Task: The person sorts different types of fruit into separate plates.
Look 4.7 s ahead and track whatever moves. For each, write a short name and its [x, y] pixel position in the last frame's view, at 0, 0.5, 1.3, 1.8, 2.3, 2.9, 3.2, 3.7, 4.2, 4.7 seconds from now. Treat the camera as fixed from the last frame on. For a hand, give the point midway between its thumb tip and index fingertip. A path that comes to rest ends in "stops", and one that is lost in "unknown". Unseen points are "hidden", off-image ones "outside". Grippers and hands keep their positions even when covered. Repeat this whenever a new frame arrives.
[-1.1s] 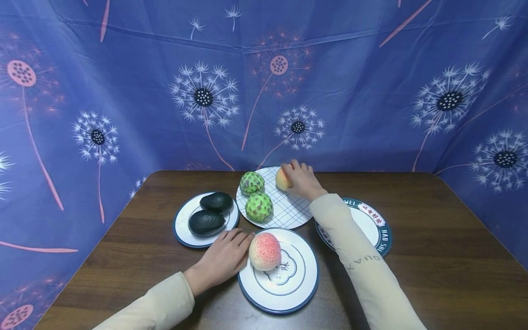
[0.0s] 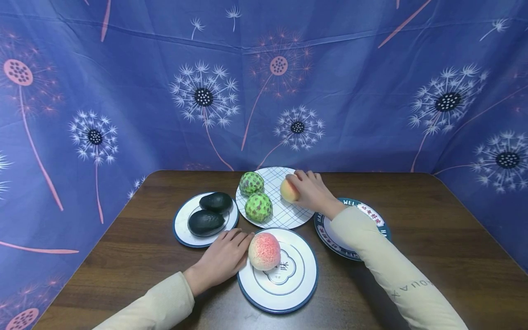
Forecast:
yellow-orange peach: [291, 190] [296, 197] [297, 224] [300, 243] [300, 256] [298, 268] stops
right hand: [294, 191] [299, 200] [300, 229] [303, 248] [303, 262] [301, 275] [299, 275] [299, 273] [308, 264] [324, 242]

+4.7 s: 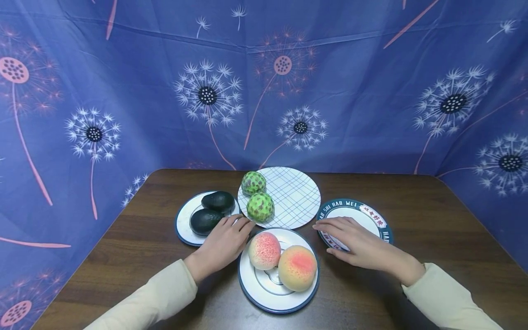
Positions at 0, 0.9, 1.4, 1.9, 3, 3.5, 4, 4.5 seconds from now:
green custard apple: [261, 207] [261, 207] [261, 206] [261, 207] [261, 207] [263, 206] [273, 198] [288, 193]
left hand: [256, 234] [266, 205] [270, 201] [271, 204] [270, 208] [273, 206] [281, 199] [297, 194]
right hand: [326, 242] [372, 221] [384, 225] [386, 227] stops

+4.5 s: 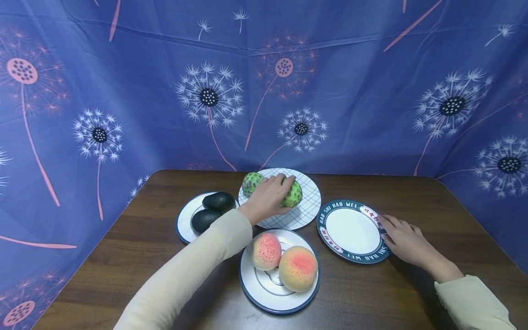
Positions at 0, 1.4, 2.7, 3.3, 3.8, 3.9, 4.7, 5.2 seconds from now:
green custard apple: [289, 193] [332, 201] [348, 210] [347, 212] [347, 213] [346, 213] stops
left hand: [298, 195] [343, 204] [360, 214] [358, 217] [357, 214] [356, 214] [347, 201] [316, 185]

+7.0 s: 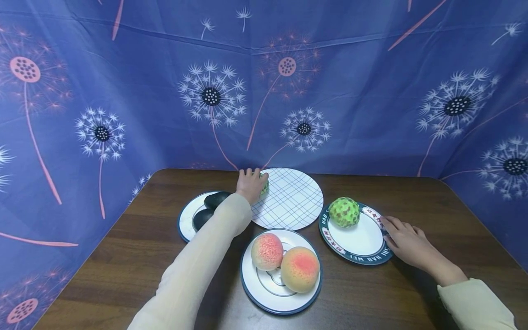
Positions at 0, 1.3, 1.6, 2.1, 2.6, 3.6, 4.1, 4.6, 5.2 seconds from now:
green custard apple: [258, 185] [264, 184] [271, 183] [287, 182] [302, 184] [348, 193] [370, 217] [372, 234] [368, 241]
left hand: [267, 183] [273, 184] [280, 185] [296, 186] [311, 189] [358, 200] [380, 225] [383, 243] [377, 251]

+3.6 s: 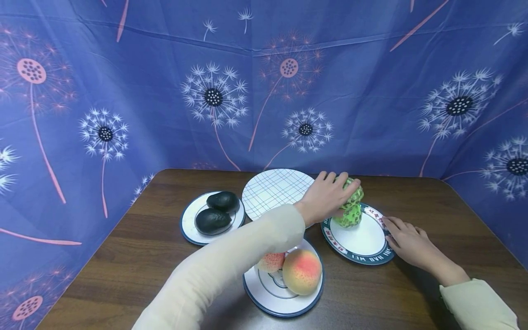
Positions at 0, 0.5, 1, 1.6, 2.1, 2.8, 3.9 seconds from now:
green custard apple: [350, 193] [372, 217] [374, 234] [370, 241] [369, 242] [367, 243] [363, 242]
left hand: [360, 200] [382, 225] [385, 243] [379, 251] [380, 251] [376, 247] [332, 206]

